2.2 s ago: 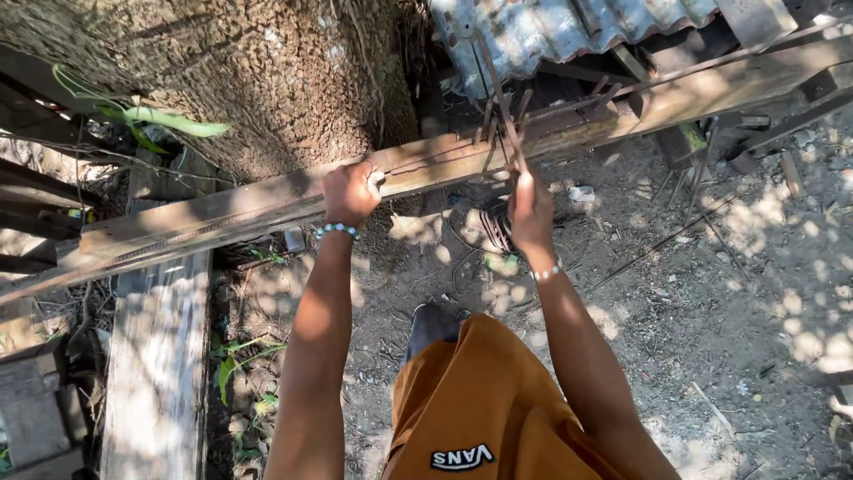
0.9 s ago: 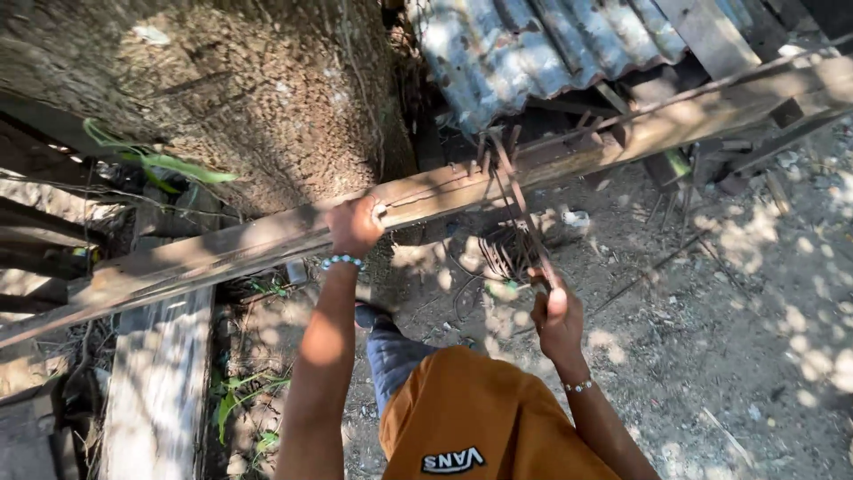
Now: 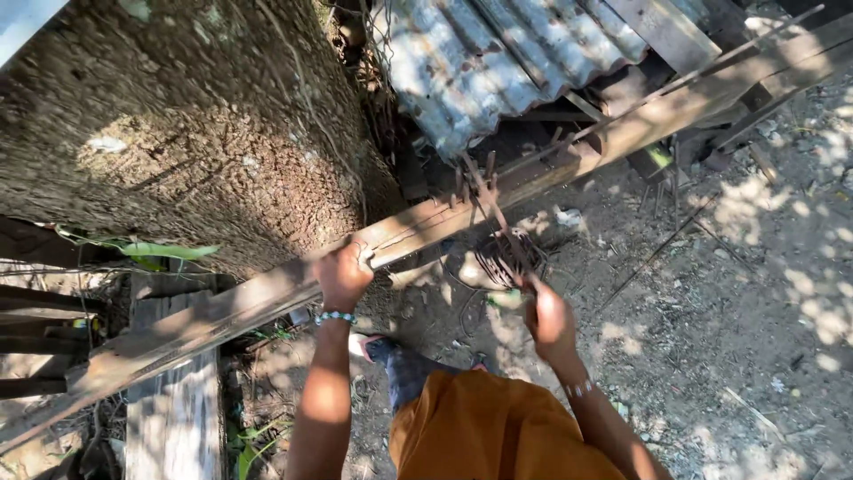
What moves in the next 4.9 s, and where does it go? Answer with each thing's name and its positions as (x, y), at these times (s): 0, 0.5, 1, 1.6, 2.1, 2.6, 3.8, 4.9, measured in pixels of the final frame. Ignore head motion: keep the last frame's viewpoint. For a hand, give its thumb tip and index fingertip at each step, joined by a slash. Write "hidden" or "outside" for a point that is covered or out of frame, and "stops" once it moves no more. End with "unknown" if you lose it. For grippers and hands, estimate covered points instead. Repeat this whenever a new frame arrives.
rusty metal hacksaw: (500, 223) (477, 186) (493, 215) (503, 240) (471, 171) (502, 243) (464, 170) (465, 173)
right hand: (533, 295)/(518, 281) (512, 252)/(493, 244) (520, 285)/(510, 271) (541, 317)/(520, 301) (508, 222)/(488, 222) (550, 329)/(522, 310) (492, 224)/(489, 219) (504, 241)/(483, 242)

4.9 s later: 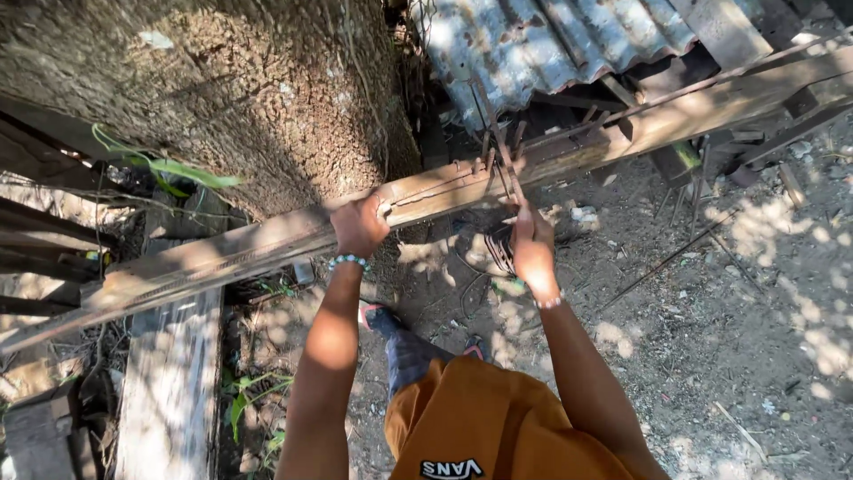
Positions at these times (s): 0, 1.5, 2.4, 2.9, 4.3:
rusty metal hacksaw: (498, 141) (500, 154) (504, 157) (521, 207) (526, 211)
right hand: (527, 214)/(506, 214) (526, 229)/(511, 218) (522, 223)/(510, 214) (549, 294)/(535, 266) (552, 288)/(538, 261)

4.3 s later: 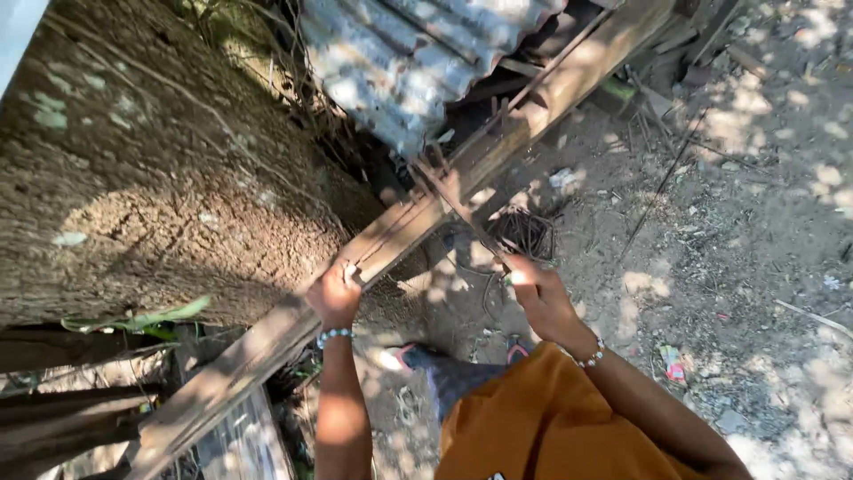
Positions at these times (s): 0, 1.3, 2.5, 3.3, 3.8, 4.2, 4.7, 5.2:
rusty metal hacksaw: (461, 213) (427, 177) (474, 222) (474, 227) (429, 178) (482, 225) (427, 172) (443, 192)
left hand: (348, 268)/(349, 271) (345, 271)/(349, 269) (354, 277)/(355, 276) (354, 276)/(354, 275) (357, 272)/(355, 270) (363, 278)/(358, 275) stops
right hand: (514, 275)/(496, 252) (480, 237)/(464, 232) (538, 284)/(510, 273) (544, 305)/(515, 291) (480, 243)/(465, 232) (535, 292)/(511, 286) (470, 219)/(459, 225) (498, 254)/(482, 249)

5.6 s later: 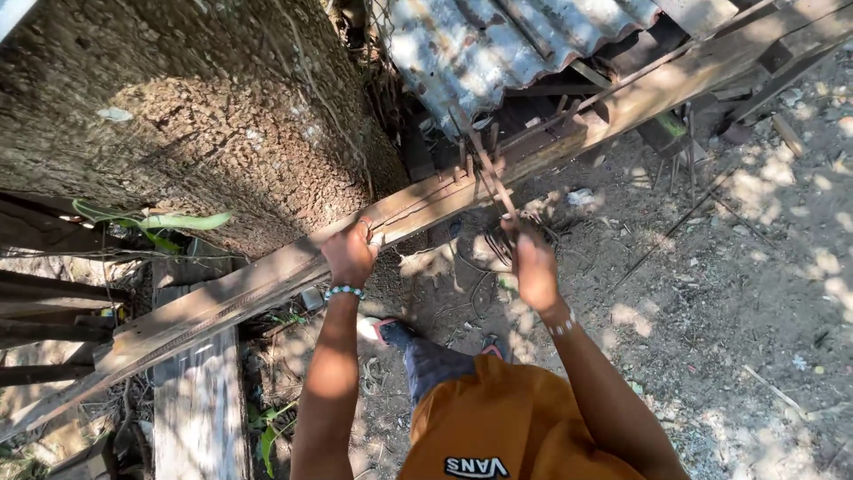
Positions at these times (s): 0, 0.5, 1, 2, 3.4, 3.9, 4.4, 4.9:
rusty metal hacksaw: (488, 165) (498, 191) (502, 195) (484, 149) (506, 204) (481, 139) (514, 211) (494, 155)
right hand: (526, 238)/(502, 252) (529, 278)/(520, 259) (526, 263)/(524, 269) (528, 217)/(516, 227) (532, 277)/(535, 294) (512, 199)/(504, 230) (560, 292)/(553, 326) (532, 220)/(520, 246)

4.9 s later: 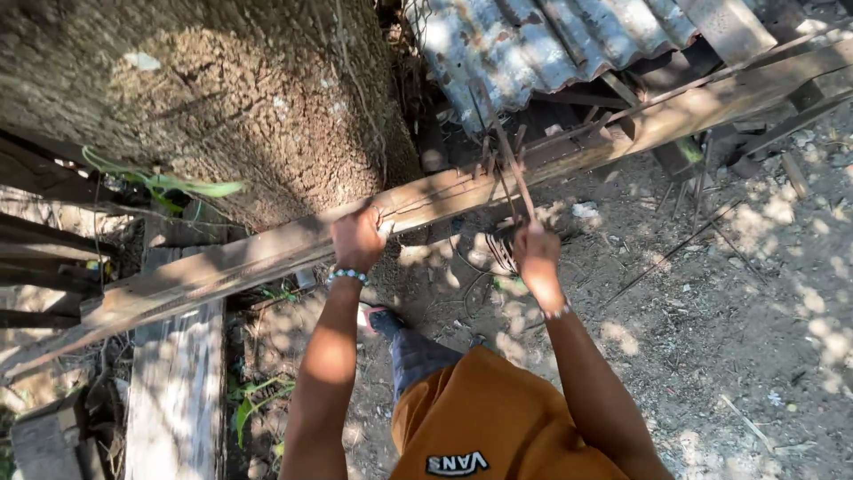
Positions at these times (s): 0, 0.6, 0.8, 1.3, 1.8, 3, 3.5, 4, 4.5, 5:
rusty metal hacksaw: (510, 163) (501, 164) (495, 147) (516, 208) (509, 164) (524, 224) (531, 219) (505, 181) (514, 208) (522, 214)
right hand: (540, 233)/(523, 258) (530, 236)/(515, 249) (523, 214)/(515, 252) (535, 287)/(531, 310) (537, 217)/(519, 247) (556, 312)/(550, 346) (574, 288)/(563, 335) (518, 260)/(522, 265) (536, 278)/(531, 302) (548, 284)/(547, 316)

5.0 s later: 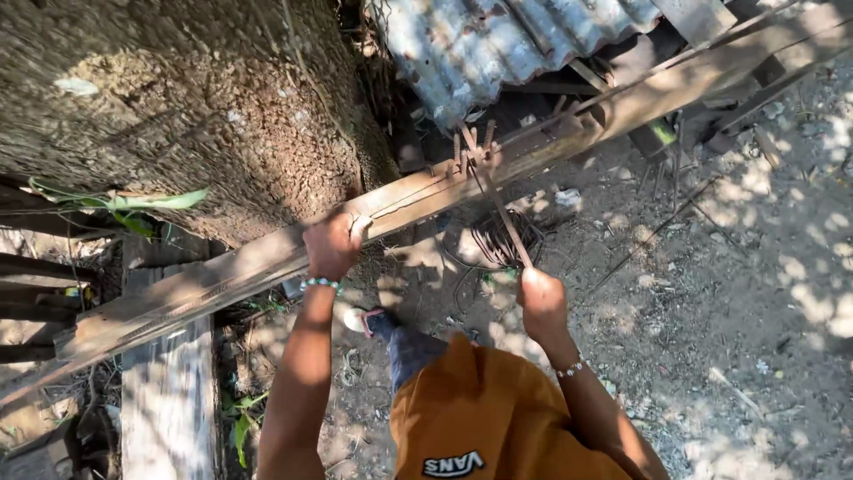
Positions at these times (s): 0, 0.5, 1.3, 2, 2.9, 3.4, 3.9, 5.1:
rusty metal hacksaw: (496, 200) (466, 130) (497, 215) (484, 166) (488, 216) (459, 133) (493, 213) (504, 224)
right hand: (526, 269)/(527, 302) (498, 198)/(493, 235) (538, 292)/(526, 329) (521, 237)/(511, 275) (525, 291)/(528, 328) (483, 200)/(480, 232) (534, 298)/(526, 336) (541, 300)/(528, 338)

